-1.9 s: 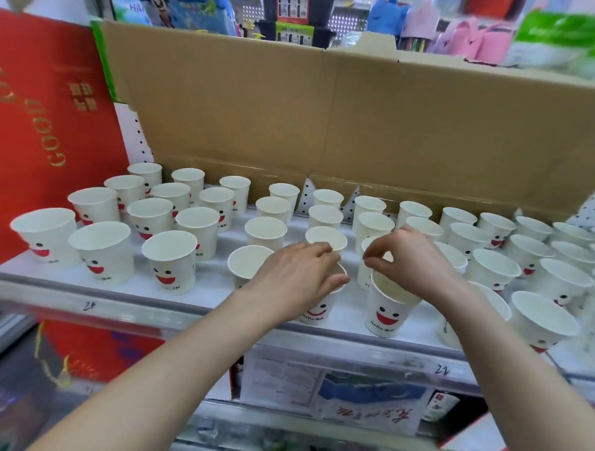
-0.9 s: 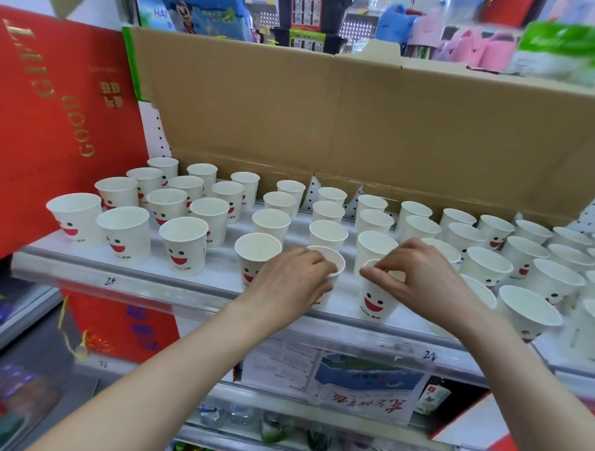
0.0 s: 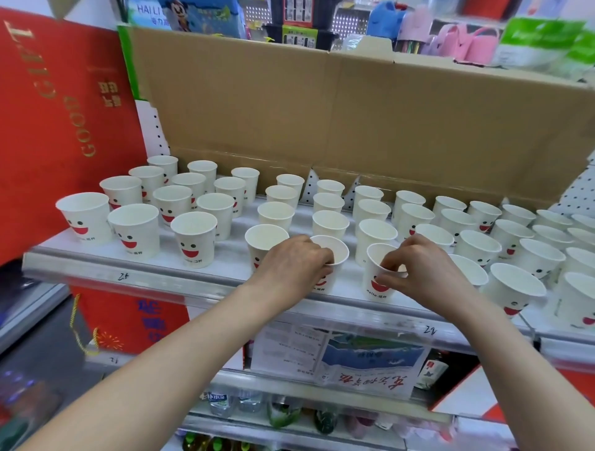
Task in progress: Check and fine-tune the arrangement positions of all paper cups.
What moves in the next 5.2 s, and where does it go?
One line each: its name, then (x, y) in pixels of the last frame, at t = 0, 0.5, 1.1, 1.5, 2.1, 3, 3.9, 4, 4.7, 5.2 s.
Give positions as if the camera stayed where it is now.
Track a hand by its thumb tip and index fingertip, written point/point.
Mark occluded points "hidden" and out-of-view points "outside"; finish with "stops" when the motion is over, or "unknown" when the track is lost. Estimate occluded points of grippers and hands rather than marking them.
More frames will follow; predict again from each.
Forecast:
left hand: (333, 263)/(328, 260) (340, 267)/(337, 262) (418, 274)/(429, 250) (469, 284)/(457, 281) (544, 277)/(540, 261) outside (590, 255)/(578, 255) outside outside outside
right hand: (378, 275)/(381, 271) (386, 274)/(387, 269) (499, 269)/(502, 265) (512, 297)/(510, 296) (594, 275)/(587, 259) outside outside outside outside outside

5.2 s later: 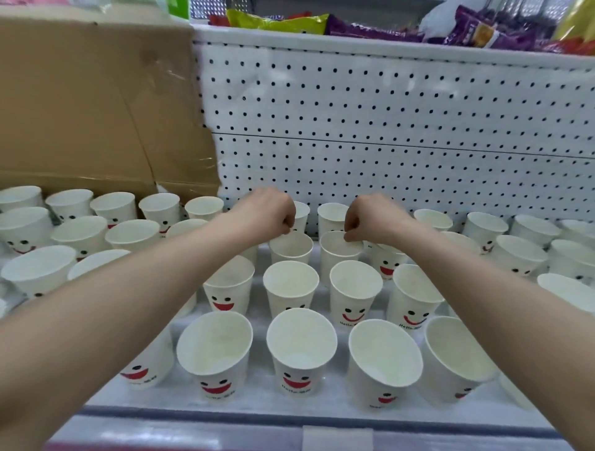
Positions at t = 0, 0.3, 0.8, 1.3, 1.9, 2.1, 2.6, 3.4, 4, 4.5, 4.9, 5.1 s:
white smiley paper cup: (301, 351) (301, 351) (301, 351) (301, 351) (302, 355) (299, 349) (310, 339) stops
white smiley paper cup: (383, 364) (383, 364) (383, 364) (383, 364) (365, 370) (359, 370) (391, 392) (462, 357) (447, 353) (436, 349) stops
white smiley paper cup: (456, 361) (456, 361) (456, 361) (456, 361) (456, 361) (456, 361) (456, 361) (456, 361) (456, 361) (541, 367) (537, 368) (542, 368)
white smiley paper cup: hidden hidden (537, 348) (537, 348) (537, 348) (537, 348) (537, 348) (537, 348) (537, 348) (559, 348) (565, 348) (579, 355)
left hand: (286, 225)/(291, 221) (286, 227)/(289, 225) (302, 260)/(310, 244) (327, 369)/(325, 340) (300, 388)/(296, 373) (298, 383)/(292, 372) (423, 369)/(409, 327) (474, 377)/(468, 369) outside/(588, 350) (568, 387)/(555, 378) (566, 381)/(554, 371) (589, 399)/(571, 374)
right hand: (350, 238)/(347, 234) (352, 229)/(349, 226) (359, 261)/(360, 256) (369, 260)/(367, 257) (361, 384)/(364, 374) (350, 381)/(359, 374) (495, 298)/(479, 287) (510, 309)/(528, 312) outside outside outside outside

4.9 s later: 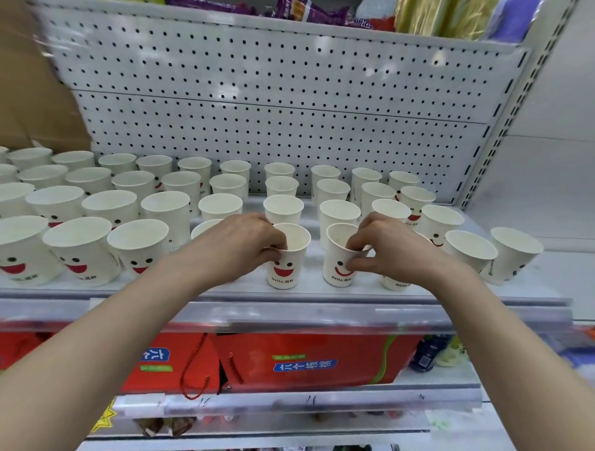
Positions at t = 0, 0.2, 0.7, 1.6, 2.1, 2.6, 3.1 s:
white smiley paper cup: (287, 256) (286, 254) (276, 251) stops
white smiley paper cup: (342, 255) (339, 254) (344, 258) (366, 256) stops
white smiley paper cup: (400, 270) (400, 270) (398, 259) (400, 260) (407, 249) stops
white smiley paper cup: (468, 252) (468, 252) (468, 252) (468, 252) (468, 252) (448, 259) (448, 259)
white smiley paper cup: (510, 254) (510, 254) (510, 254) (510, 254) (510, 254) (490, 260) (492, 262)
left hand: (280, 253)/(281, 250) (287, 261)/(289, 250) (366, 258)/(358, 241) (382, 256)/(374, 235) (491, 269)/(485, 249) (489, 261)/(475, 261) (488, 259)/(471, 258)
right hand: (349, 261)/(357, 256) (343, 260)/(340, 248) (412, 265)/(413, 247) (422, 259)/(414, 245) (536, 234)/(528, 230) (519, 265)/(517, 258) (538, 266)/(526, 259)

